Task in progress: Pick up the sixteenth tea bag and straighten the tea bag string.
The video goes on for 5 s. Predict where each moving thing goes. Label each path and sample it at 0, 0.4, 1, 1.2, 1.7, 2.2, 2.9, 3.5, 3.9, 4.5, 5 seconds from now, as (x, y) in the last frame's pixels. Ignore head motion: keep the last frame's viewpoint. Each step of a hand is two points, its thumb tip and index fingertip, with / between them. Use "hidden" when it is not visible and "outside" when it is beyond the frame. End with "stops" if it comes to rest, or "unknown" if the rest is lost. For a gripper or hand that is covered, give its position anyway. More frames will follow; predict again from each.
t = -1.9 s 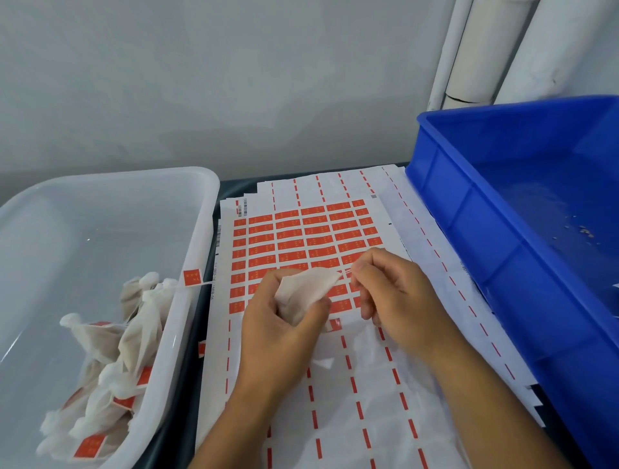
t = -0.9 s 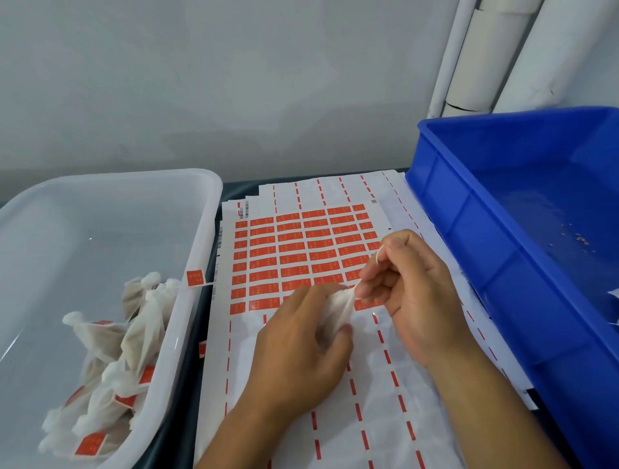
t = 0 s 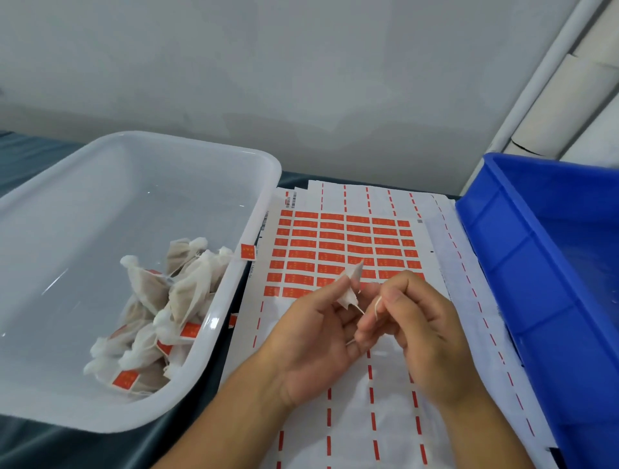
white tea bag with string: (350, 285) (334, 273) (349, 283) (355, 297) (364, 319) (376, 346) (360, 323) (387, 311) (379, 310) (384, 320) (390, 318)
left hand: (350, 281)/(375, 284) (323, 272)/(353, 297) (365, 288)/(372, 324) (383, 324)/(367, 345) (377, 318)/(397, 343) (363, 292)/(377, 338) (341, 270)/(371, 285) (389, 304)/(393, 293) (373, 292)/(377, 292) (376, 297)/(370, 297) (380, 305)/(378, 291)
right hand: (385, 288)/(372, 311) (390, 279)/(379, 303) (399, 282)/(397, 269) (375, 298)/(379, 288) (370, 302)/(360, 285) (371, 312)/(372, 301) (358, 323)/(356, 303) (386, 293)/(379, 290) (383, 282)/(370, 280) (384, 288)/(359, 286) (382, 281)/(370, 271)

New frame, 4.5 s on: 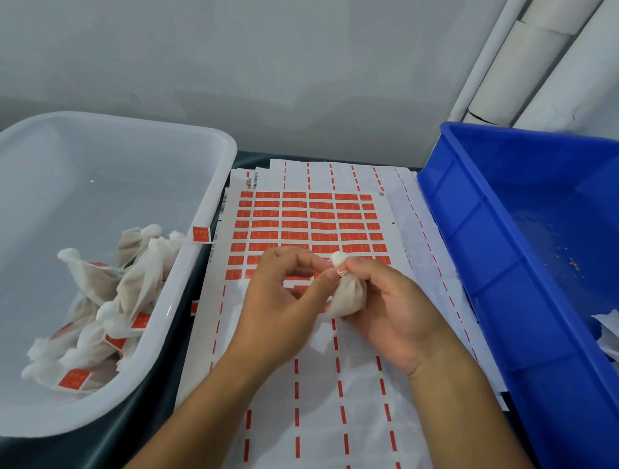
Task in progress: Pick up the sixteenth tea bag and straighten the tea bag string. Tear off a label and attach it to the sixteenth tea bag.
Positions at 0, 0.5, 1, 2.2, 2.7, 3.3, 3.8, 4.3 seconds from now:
white tea bag with string: (345, 292) (350, 289) (344, 303) (343, 293) (326, 305) (331, 292) (381, 250) (382, 252)
left hand: (336, 270)/(330, 270) (340, 278)/(337, 264) (322, 278)/(323, 291) (341, 267)/(347, 278) (287, 255)/(310, 290) (270, 255)/(289, 281) (282, 259)/(274, 245) (270, 325)/(246, 285)
right hand: (344, 260)/(321, 261) (341, 254)/(330, 245) (332, 265)/(326, 274) (346, 258)/(342, 259) (318, 270)/(312, 263) (308, 290)/(307, 274) (372, 247)/(379, 244) (377, 248)/(389, 236)

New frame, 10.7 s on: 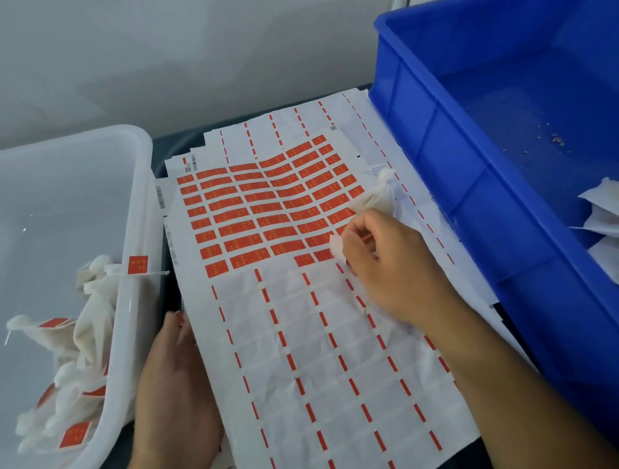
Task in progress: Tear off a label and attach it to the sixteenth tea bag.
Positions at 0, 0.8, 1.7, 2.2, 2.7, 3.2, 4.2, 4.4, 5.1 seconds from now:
white tea bag with string: (375, 196) hidden hidden (335, 242) (305, 299) (306, 311) (287, 285) (286, 281) (287, 276)
small red label: (338, 247) (417, 182) (420, 185) (380, 190) (331, 236) (324, 260) (319, 242) (321, 236) (322, 244)
left hand: (182, 302)/(218, 281) (382, 161)/(370, 137) (403, 175)/(391, 146) (324, 207)/(339, 209) (297, 258)/(312, 236) (305, 264)/(323, 240) (320, 257)/(293, 217) (317, 251)/(305, 240) (307, 247)/(311, 247)
right hand: (339, 231)/(345, 238) (446, 169)/(436, 172) (442, 171)/(445, 172) (383, 187)/(407, 164) (328, 237)/(333, 216) (312, 267)/(326, 245) (318, 237)/(323, 231) (326, 235)/(337, 220) (313, 243)/(309, 220)

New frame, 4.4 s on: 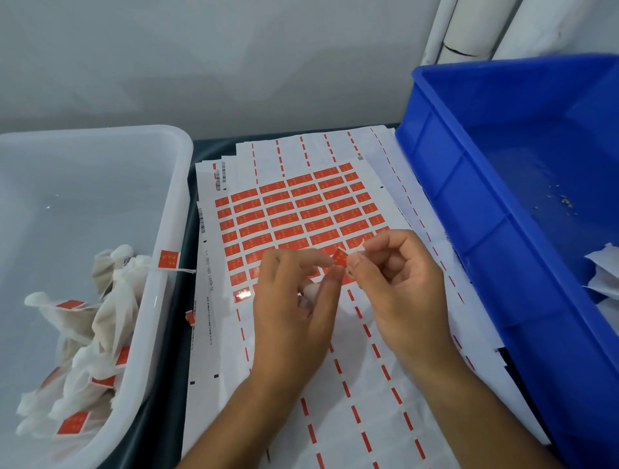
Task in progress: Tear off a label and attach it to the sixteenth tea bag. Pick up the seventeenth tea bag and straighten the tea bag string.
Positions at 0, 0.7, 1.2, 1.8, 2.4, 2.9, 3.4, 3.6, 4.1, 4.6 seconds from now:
white tea bag with string: (309, 295) (309, 291) (319, 295) (69, 298) stops
small red label: (340, 257) (339, 265) (354, 248) (228, 275) (68, 309) stops
white tea bag with string: (605, 260) (605, 260) (605, 260) (605, 260) (605, 260) (605, 260) (592, 262) (607, 265) (564, 156) (305, 247)
left hand: (345, 271)/(337, 259) (335, 266)/(339, 266) (332, 291)/(325, 276) (40, 221)/outside (332, 332)/(302, 276) (333, 333)/(307, 282) (332, 331)/(308, 282) (330, 331)/(308, 280) (334, 333)/(308, 279) (277, 249)/(267, 211)
right hand: (357, 257)/(368, 245) (342, 262)/(340, 241) (357, 254)/(351, 241) (369, 242)/(353, 231) (384, 266)/(382, 232) outside/(616, 253) (616, 287)/(618, 273) outside outside (293, 210)/(290, 212)

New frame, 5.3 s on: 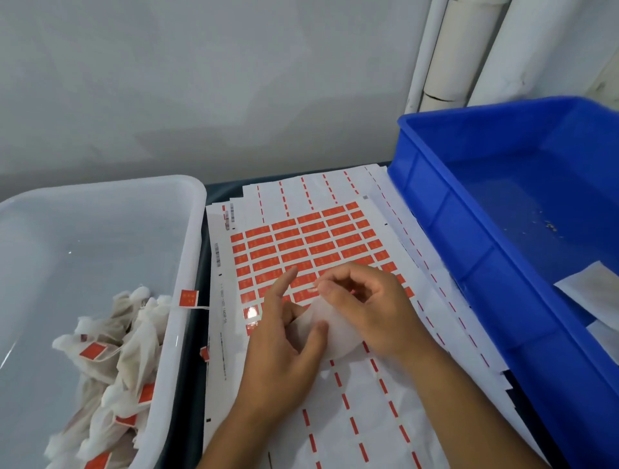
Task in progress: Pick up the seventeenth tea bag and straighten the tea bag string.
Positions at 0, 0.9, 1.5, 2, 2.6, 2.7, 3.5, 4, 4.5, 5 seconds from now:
white tea bag with string: (327, 329) (336, 328) (308, 298) (273, 296) (290, 317) (294, 322) (319, 353) (309, 333) (311, 311) (310, 309)
left hand: (329, 323)/(298, 268) (354, 339)/(335, 354) (295, 292)/(336, 303) (272, 298)/(294, 322) (331, 334)/(346, 339) (325, 331)/(353, 336) (290, 305)/(318, 330) (267, 296)/(305, 312) (309, 319)/(327, 309) (309, 317)/(316, 309)
right hand: (323, 281)/(318, 273) (386, 241)/(374, 246) (316, 305)/(309, 306) (320, 284)/(313, 295) (297, 322)/(286, 306) (298, 319)/(284, 302) (299, 334)/(293, 322) (302, 342)/(293, 311) (313, 309)/(303, 297) (310, 302)/(297, 296)

